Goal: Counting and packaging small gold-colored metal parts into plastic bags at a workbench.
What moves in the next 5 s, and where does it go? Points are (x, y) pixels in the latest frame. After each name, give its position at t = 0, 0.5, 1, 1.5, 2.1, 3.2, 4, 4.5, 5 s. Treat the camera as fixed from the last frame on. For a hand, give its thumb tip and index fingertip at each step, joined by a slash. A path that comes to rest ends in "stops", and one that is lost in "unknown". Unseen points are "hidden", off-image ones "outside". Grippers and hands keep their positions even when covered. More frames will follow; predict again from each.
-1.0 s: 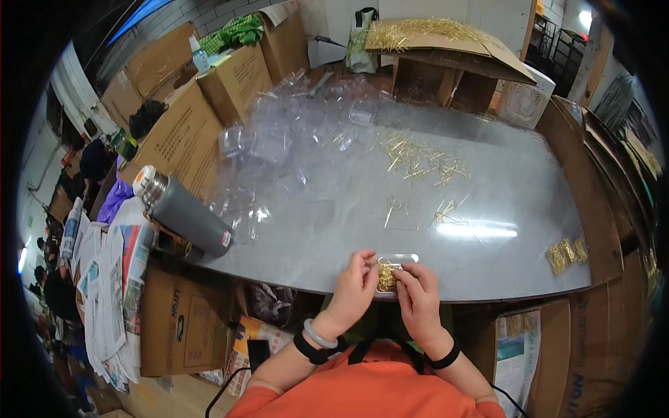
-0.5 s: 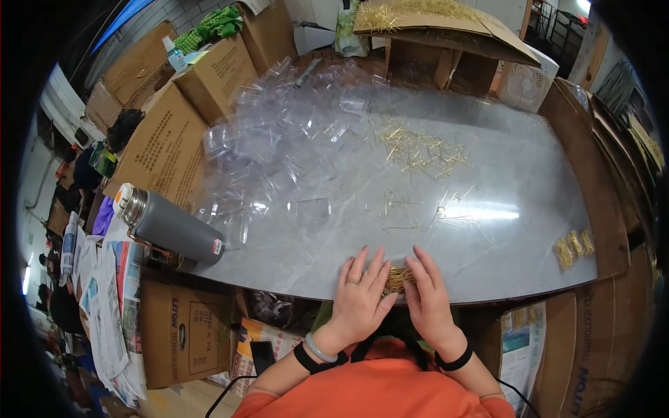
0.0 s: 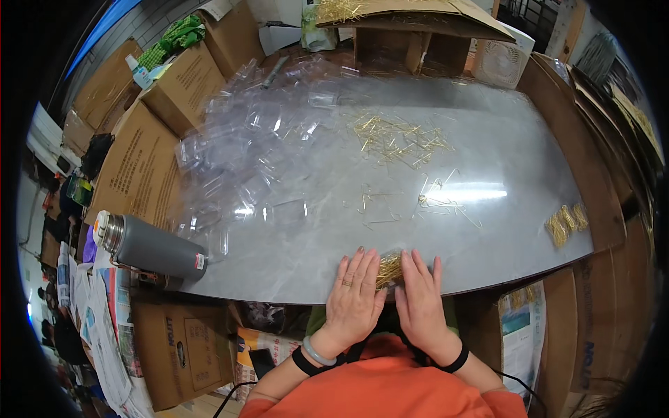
clear plastic case of gold pins: (389, 272) (387, 272) (385, 268) (380, 271) (384, 271) (392, 268) (402, 262) stops
left hand: (384, 291)/(376, 254) (384, 290)/(360, 251) (387, 300)/(349, 249) (375, 308)/(344, 258) (378, 310)/(359, 260) (384, 275)/(386, 245) (395, 279)/(395, 254) (395, 282)/(395, 253) (400, 283)/(399, 252)
right hand: (399, 290)/(406, 254) (384, 289)/(407, 251) (377, 285)/(383, 252) (368, 288)/(380, 247) (375, 282)/(383, 249) (390, 286)/(396, 243) (410, 278)/(418, 250) (407, 276)/(419, 254) (416, 269)/(425, 257)

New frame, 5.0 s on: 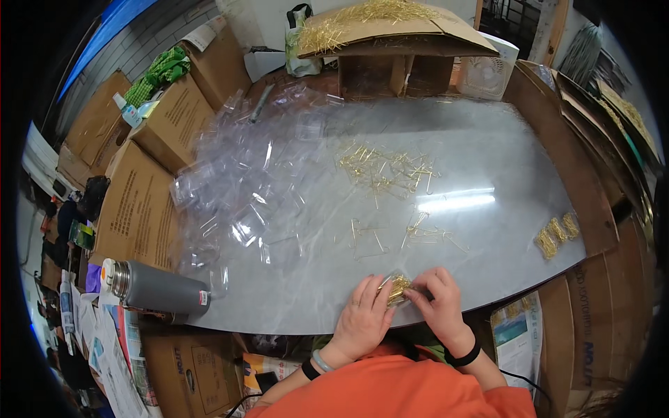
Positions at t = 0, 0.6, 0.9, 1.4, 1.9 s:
left hand: (391, 310)/(388, 282) (389, 309)/(381, 274) (390, 316)/(361, 272) (393, 315)/(383, 277) (385, 311)/(390, 282)
right hand: (406, 295)/(413, 284) (406, 302)/(417, 285) (387, 306)/(401, 272) (394, 308)/(397, 279) (400, 311)/(403, 279)

